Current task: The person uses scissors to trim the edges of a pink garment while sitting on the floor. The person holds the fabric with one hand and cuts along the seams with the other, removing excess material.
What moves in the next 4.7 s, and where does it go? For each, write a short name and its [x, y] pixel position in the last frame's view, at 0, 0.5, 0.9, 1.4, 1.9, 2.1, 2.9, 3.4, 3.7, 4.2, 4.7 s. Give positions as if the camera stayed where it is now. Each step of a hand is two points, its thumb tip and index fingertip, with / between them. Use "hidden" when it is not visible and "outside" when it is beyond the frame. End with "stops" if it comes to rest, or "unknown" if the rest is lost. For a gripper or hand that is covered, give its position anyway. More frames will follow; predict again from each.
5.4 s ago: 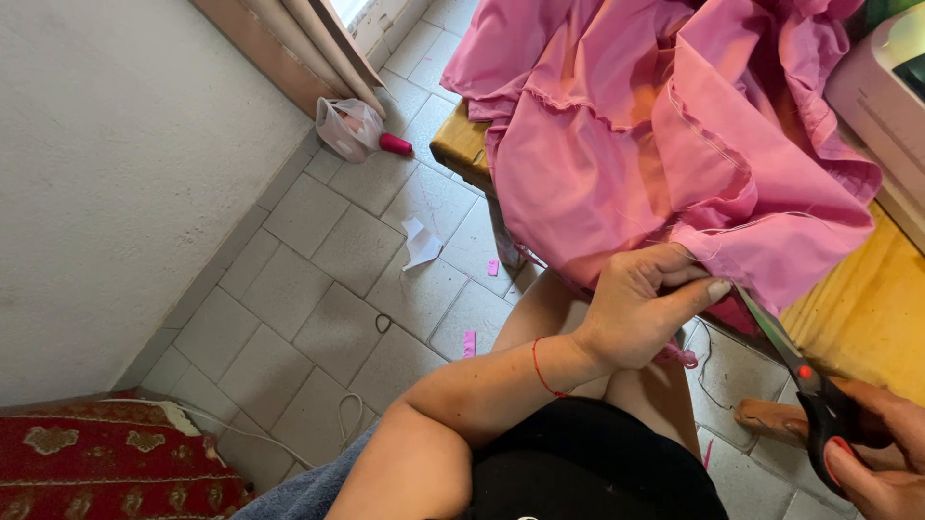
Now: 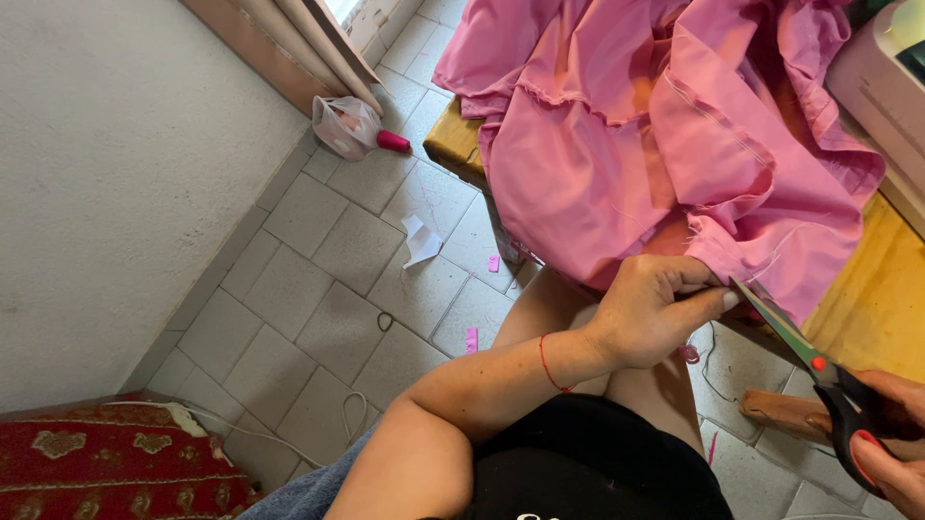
black and red scissors: hidden hidden hidden [856, 277] [879, 289] [822, 297] [812, 385] [806, 373] [802, 374] [806, 374] [807, 367]
left hand: [727, 300]/[729, 303] [731, 286]/[722, 298] [732, 277]/[723, 295] [715, 331]/[777, 293] [739, 268]/[760, 215] [744, 271]/[756, 185] [745, 272]/[731, 218] [740, 274]/[727, 232] [739, 275]/[725, 224] [739, 276]/[727, 226] [739, 282]/[729, 231]

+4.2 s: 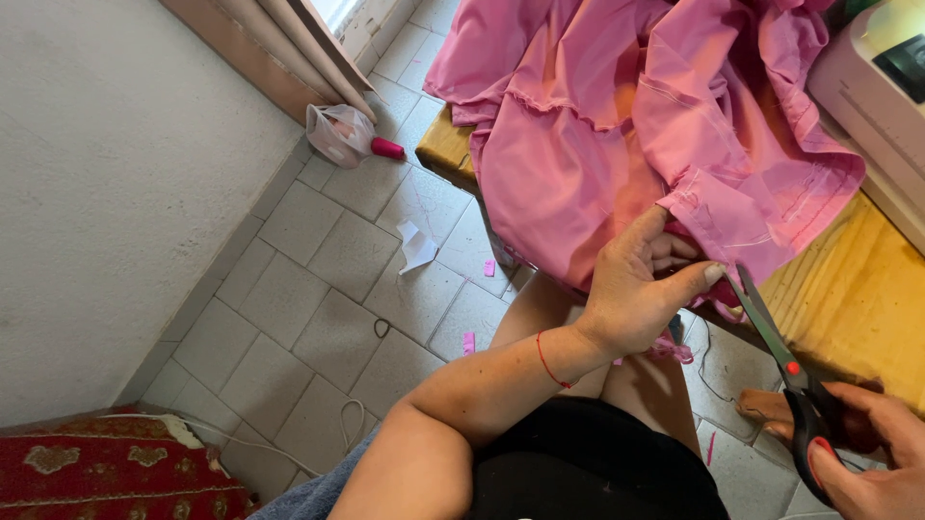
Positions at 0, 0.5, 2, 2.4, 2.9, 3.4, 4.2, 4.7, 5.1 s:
black and red scissors: [793, 368] [794, 362] [794, 353] [805, 345] [805, 337] [805, 341] [801, 331] stops
left hand: [723, 272]/[710, 224] [723, 279]/[713, 229] [714, 274]/[721, 264] [706, 270]/[714, 272] [707, 270]/[701, 284] [710, 264]/[720, 254] [717, 274]/[727, 267] [722, 281]/[730, 269] [720, 282]/[735, 270]
right hand: [815, 436]/[822, 387] [812, 428]/[827, 383] [820, 422]/[824, 369] [840, 415]/[807, 370] [818, 395]/[805, 365] [822, 406]/[800, 372] [840, 403]/[798, 360] [836, 404]/[793, 364] [830, 406]/[784, 362]

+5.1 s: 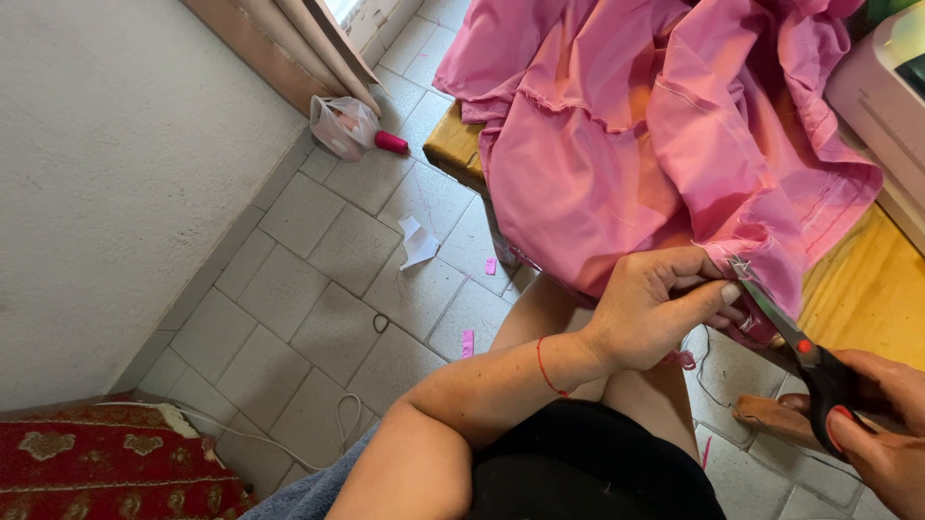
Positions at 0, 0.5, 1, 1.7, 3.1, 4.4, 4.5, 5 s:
black and red scissors: [805, 345] [810, 346] [915, 415] [916, 369] [910, 232] [889, 237] [918, 258] outside
pink garment: [658, 142] [659, 141] [659, 135] [671, 144] [785, 69] [784, 56] [769, 59] [736, 112]
left hand: [734, 292]/[749, 280] [740, 297]/[753, 278] [736, 314]/[755, 297] [583, 188]/[643, 165] outside outside outside [671, 146]/[694, 130]
right hand: [839, 420]/[793, 374] [844, 421]/[801, 374] [852, 422]/[899, 335] [838, 387]/[891, 342] [852, 305]/[869, 249] [805, 264]/[842, 245] [884, 269]/[882, 262] [865, 335]/outside

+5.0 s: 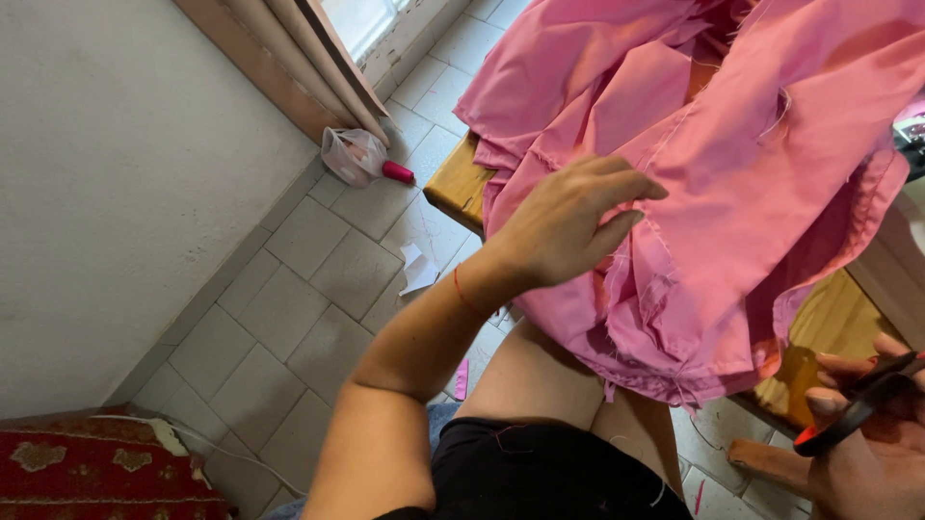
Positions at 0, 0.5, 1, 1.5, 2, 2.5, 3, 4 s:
black and red scissors: [893, 378] [779, 354] [775, 356] [704, 251] [745, 246] [720, 326] [741, 379] [734, 385]
pink garment: [694, 181] [671, 206] [654, 205] [658, 185] [670, 187] [659, 175] [630, 192] [648, 201]
left hand: [639, 206]/[659, 192] [628, 297]/[643, 256] [560, 276]/[544, 270] [587, 254]/[560, 264] [586, 237]/[558, 195] [603, 287]/[595, 290] [579, 246]/[578, 267] [645, 320]/[654, 313]
right hand: [818, 381]/[883, 343] [703, 391]/[758, 351] [701, 395]/[754, 354] [661, 309]/[715, 260] [667, 298]/[703, 246] [662, 381]/[697, 317] [755, 434]/[738, 403] [743, 452]/[750, 400]

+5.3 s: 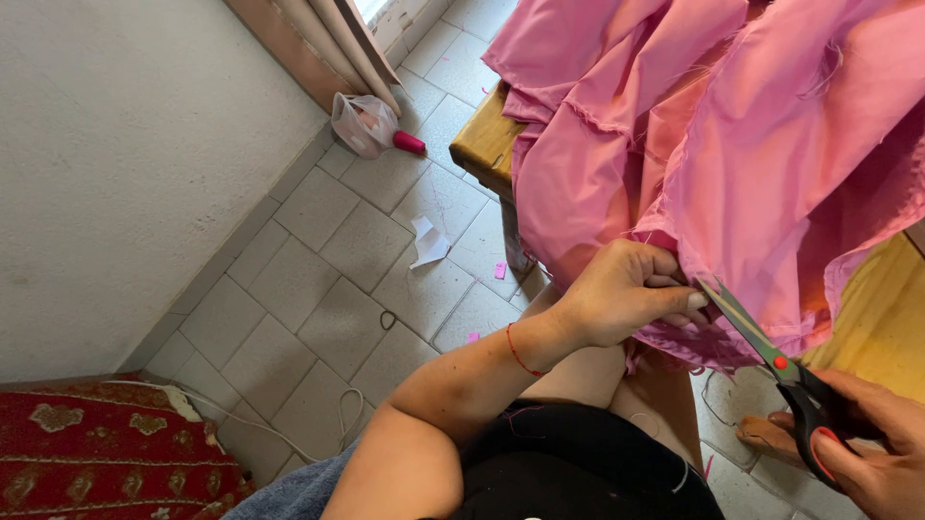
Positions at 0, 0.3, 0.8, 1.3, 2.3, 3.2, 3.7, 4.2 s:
black and red scissors: [781, 363] [784, 364] [787, 371] [788, 362] [791, 361] [801, 366] [803, 362] [832, 377]
left hand: [702, 302]/[712, 295] [704, 295]/[709, 292] [702, 287]/[698, 293] [709, 295]/[718, 293] [710, 293]/[709, 301] [716, 281]/[713, 279] [720, 285]/[717, 284] [742, 315]/[758, 264]
right hand: [816, 431]/[792, 387] [816, 432]/[795, 390] [825, 439]/[801, 390] [822, 429]/[799, 382] [824, 430]/[798, 383] [832, 434]/[805, 389] [824, 425]/[806, 389] [846, 443]/[811, 396]

